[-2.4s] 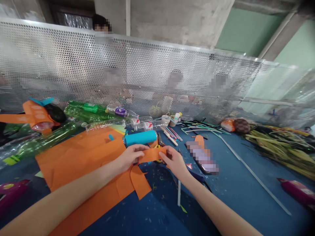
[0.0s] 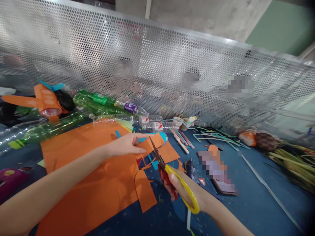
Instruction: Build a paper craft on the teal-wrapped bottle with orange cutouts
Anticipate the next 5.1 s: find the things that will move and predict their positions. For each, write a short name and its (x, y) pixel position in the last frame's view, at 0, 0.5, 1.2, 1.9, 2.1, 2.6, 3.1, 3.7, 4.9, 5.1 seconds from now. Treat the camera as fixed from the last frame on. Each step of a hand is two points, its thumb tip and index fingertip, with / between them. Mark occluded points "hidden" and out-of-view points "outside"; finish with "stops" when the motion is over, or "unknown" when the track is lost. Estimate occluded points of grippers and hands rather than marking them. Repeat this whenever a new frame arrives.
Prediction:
scissors with yellow and red handles: (167, 172) (166, 173) (165, 173) (165, 173) (164, 173) (164, 173) (163, 174) (162, 174) (176, 156) (173, 156)
small orange paper strip: (152, 144) (152, 145) (152, 146) (152, 146) (151, 146) (150, 146) (148, 149) (148, 149) (164, 173) (164, 173)
left hand: (146, 153)/(155, 137) (148, 154)/(155, 138) (148, 155)/(156, 137) (147, 155)/(155, 137) (147, 155)/(156, 136) (146, 156)/(154, 133) (144, 157)/(154, 142) (143, 158)/(153, 142) (152, 179)/(164, 168) (153, 179)/(164, 169)
right hand: (167, 174)/(167, 188) (166, 175)/(167, 187) (166, 177)/(167, 188) (167, 177)/(164, 186) (165, 177)/(164, 186) (165, 178)/(164, 185) (165, 179)/(164, 186) (163, 182)/(166, 188) (179, 157)/(181, 150) (171, 170)/(167, 160)

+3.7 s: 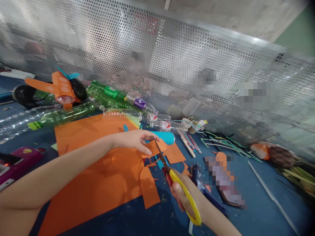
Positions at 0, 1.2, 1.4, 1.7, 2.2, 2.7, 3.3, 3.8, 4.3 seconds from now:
scissors with yellow and red handles: (170, 174) (182, 157) stops
small orange paper strip: (157, 147) (171, 173) (171, 173) (173, 168) (159, 183) (165, 182) stops
notched orange paper offcut: hidden (156, 173) (156, 173) (156, 169) (156, 151) (155, 156) stops
left hand: (152, 155)/(162, 141) (159, 177)/(171, 168) (158, 178)/(170, 169) (158, 174)/(172, 160) (162, 162)/(164, 160) (161, 189)/(161, 190) (160, 188)/(160, 191) (162, 188)/(158, 190) (161, 188)/(157, 190)
right hand: (171, 182)/(172, 188) (185, 160)/(188, 153) (178, 171)/(174, 161) (177, 171)/(174, 170) (162, 191)/(160, 193) (168, 191)/(165, 190) (170, 190)/(166, 192) (169, 191)/(165, 194) (169, 193)/(168, 195)

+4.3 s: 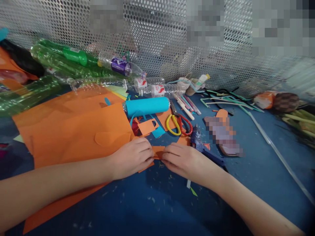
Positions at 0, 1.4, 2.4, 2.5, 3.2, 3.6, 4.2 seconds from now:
right hand: (165, 161)/(164, 162) (165, 156)/(164, 159) (163, 159)/(162, 160) (163, 159)/(162, 160) (164, 155)/(164, 157) (163, 154)/(163, 154) (163, 157)/(164, 157)

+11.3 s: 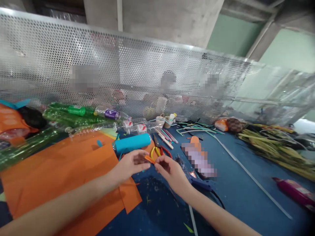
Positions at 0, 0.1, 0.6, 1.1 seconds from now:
small orange paper strip: (150, 159) (151, 158) (151, 163) (148, 166)
left hand: (152, 166)/(151, 158) (153, 161)/(152, 160) (150, 161)/(151, 163) (150, 162)/(150, 164)
right hand: (156, 164)/(156, 166) (156, 163)/(157, 165) (152, 168)/(154, 170) (200, 186)/(195, 178)

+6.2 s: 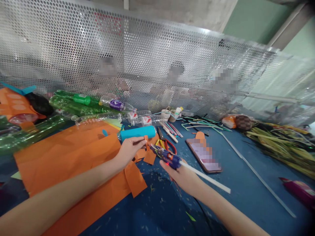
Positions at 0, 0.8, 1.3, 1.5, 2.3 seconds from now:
dark blue hot glue gun: (169, 157) (169, 158) (181, 153) (183, 156) (185, 158)
right hand: (162, 160)/(160, 162) (164, 160)/(163, 160) (189, 163)/(183, 154) (187, 165)/(184, 158) (194, 165)/(188, 155)

